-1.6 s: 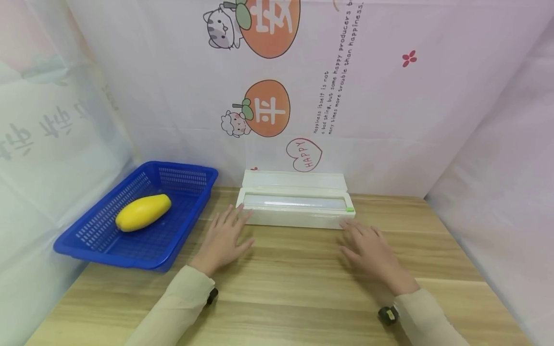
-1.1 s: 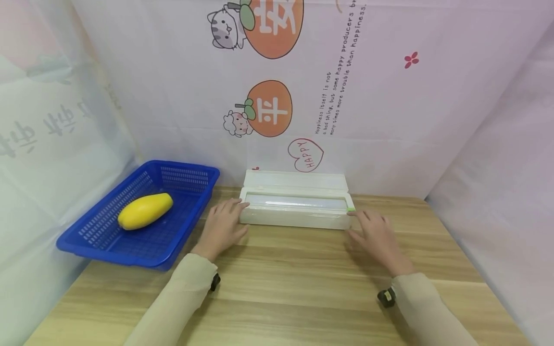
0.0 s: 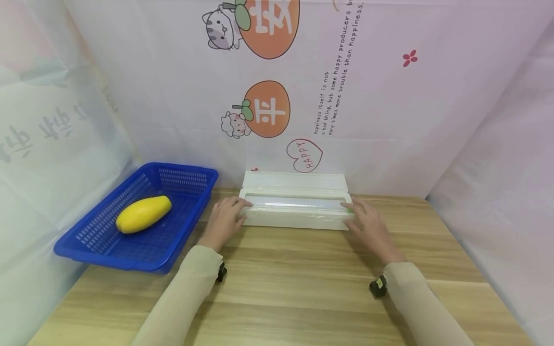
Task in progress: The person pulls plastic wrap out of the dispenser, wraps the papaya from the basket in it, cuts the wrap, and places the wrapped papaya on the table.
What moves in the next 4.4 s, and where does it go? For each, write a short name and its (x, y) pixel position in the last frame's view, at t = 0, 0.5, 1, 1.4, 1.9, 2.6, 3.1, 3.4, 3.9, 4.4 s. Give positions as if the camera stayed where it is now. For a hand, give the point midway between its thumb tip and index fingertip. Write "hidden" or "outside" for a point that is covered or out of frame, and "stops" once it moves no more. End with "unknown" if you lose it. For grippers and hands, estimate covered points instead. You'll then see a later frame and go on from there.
clear plastic wrap sheet: (296, 212) (296, 210) (296, 206) (297, 205) (296, 203) (297, 200) (297, 198) (297, 197) stops
left hand: (255, 211) (258, 209) (257, 204) (256, 200) (256, 197) (255, 190) (254, 188) (254, 186) (253, 182) (253, 177)
right hand: (349, 212) (346, 212) (347, 209) (349, 206) (350, 202) (352, 198) (353, 196) (354, 196) (356, 192) (359, 187)

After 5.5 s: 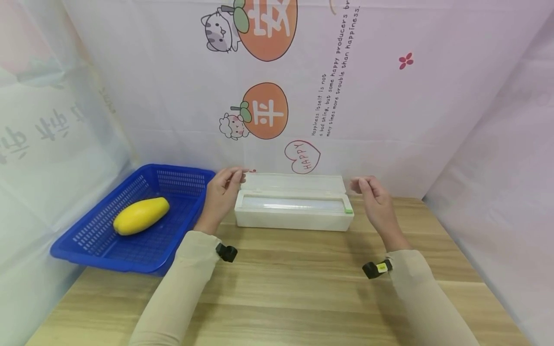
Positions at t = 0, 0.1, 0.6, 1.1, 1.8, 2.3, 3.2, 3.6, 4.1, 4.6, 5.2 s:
clear plastic wrap sheet: (296, 190) (296, 190) (296, 186) (298, 183) (299, 178) (300, 174) (301, 168) (301, 166) (301, 164) (303, 164) (303, 171)
left hand: (248, 172) (248, 171) (246, 165) (247, 158) (246, 149) (245, 142) (242, 129) (241, 125) (241, 122) (241, 123) (238, 138)
right hand: (362, 181) (363, 181) (366, 175) (369, 169) (374, 161) (378, 154) (384, 140) (386, 136) (387, 132) (391, 135) (394, 149)

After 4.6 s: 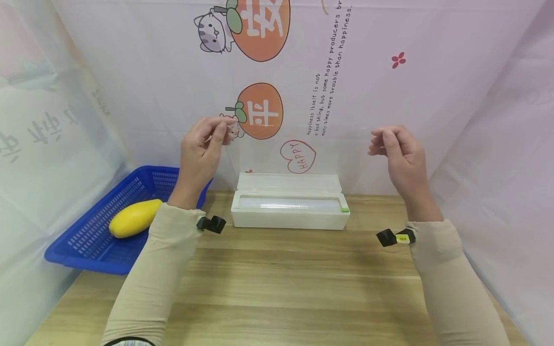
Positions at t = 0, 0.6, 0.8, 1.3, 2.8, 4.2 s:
clear plastic wrap sheet: (297, 163) (297, 171) (297, 173) (296, 184) (297, 225) (296, 246)
left hand: (235, 124) (232, 138) (233, 142) (235, 157) (245, 218) (244, 268)
right hand: (384, 133) (388, 147) (387, 152) (381, 167) (370, 220) (372, 275)

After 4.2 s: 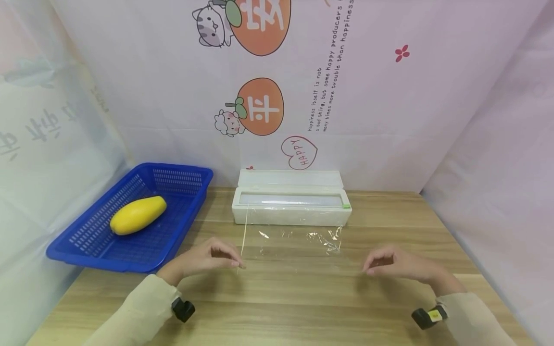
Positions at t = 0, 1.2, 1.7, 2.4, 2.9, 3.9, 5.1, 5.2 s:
clear plastic wrap sheet: (297, 243) (296, 267) stops
left hand: (245, 266) (247, 307) (249, 294) (244, 265) (224, 223) (169, 184) (147, 210) (149, 211)
right hand: (374, 272) (363, 299) (354, 278) (349, 281) (351, 281) unknown

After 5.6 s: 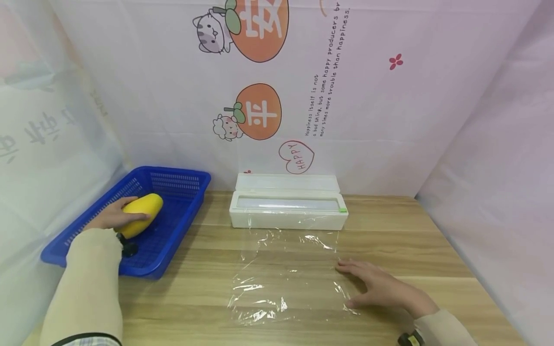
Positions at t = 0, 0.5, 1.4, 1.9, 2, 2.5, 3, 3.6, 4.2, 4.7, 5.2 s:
yellow papaya: (139, 215) (142, 199) (174, 188) (214, 204) (223, 208) (261, 242) (291, 266) (304, 277) stops
left hand: (147, 207) (151, 190) (183, 182) (224, 201) (232, 208) (270, 241) (300, 266) (313, 277) stops

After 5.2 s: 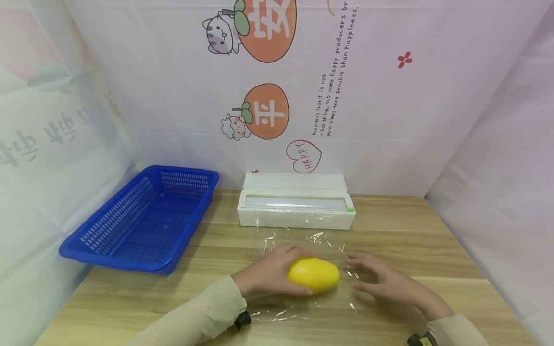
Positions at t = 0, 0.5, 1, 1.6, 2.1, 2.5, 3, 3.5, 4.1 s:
clear plastic wrap sheet: (298, 270) (298, 270) (298, 270) (298, 270) (300, 270) (299, 269) (300, 267) (301, 263) (302, 259)
left hand: (319, 273) (310, 266) (279, 270) (264, 325) (263, 320) (261, 318) (262, 317) (259, 303) (260, 289)
right hand: (355, 274) (358, 283) (358, 314) (364, 322) (364, 322) (363, 316) (363, 308) (362, 301) (365, 292)

